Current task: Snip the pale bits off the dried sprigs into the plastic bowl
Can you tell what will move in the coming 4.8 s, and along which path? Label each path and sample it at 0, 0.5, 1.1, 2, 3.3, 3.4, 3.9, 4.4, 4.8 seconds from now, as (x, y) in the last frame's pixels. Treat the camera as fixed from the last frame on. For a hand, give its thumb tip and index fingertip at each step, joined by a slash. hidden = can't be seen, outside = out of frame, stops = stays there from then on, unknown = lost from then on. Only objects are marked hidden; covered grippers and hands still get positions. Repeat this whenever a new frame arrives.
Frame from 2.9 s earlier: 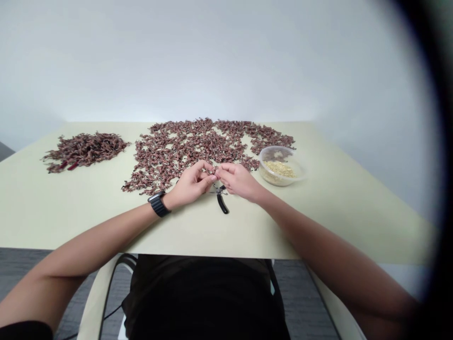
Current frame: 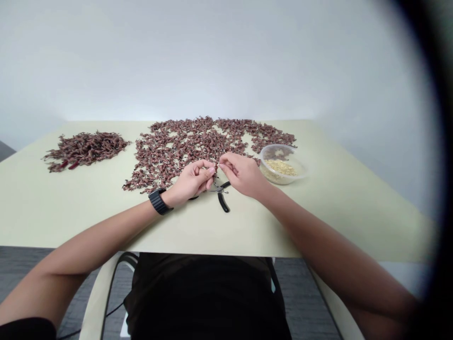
left hand: (217, 168)/(217, 171) (213, 162)/(210, 165) (215, 166)/(212, 166) (209, 160)/(206, 162) (218, 173)/(213, 168) (218, 174)/(213, 169) (218, 175)/(216, 169) (217, 177)/(216, 172) (214, 172)/(215, 170)
right hand: (224, 166)/(222, 169) (226, 171)/(225, 174) (226, 180)/(223, 181) (219, 167)/(217, 170) stops

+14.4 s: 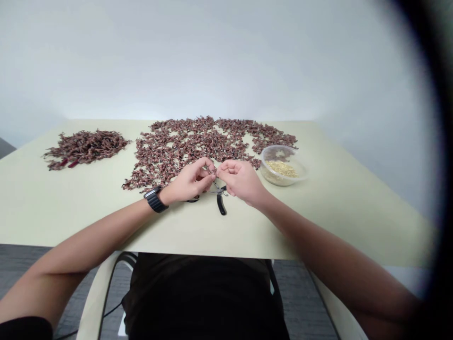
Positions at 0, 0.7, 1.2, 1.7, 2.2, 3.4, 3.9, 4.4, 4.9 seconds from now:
left hand: (217, 179)/(214, 173) (216, 171)/(215, 168) (218, 171)/(215, 169) (217, 173)/(214, 168) (216, 169)/(213, 171) (215, 168)/(214, 172) (218, 170)/(214, 171) (218, 170)/(214, 169) (215, 165)/(214, 172)
right hand: (216, 172)/(220, 177) (216, 168)/(220, 169) (219, 169)/(220, 171) (215, 167)/(221, 172) (219, 167)/(220, 170) (219, 169)/(220, 170) (218, 165)/(220, 171) (215, 165)/(221, 170) (221, 163)/(220, 164)

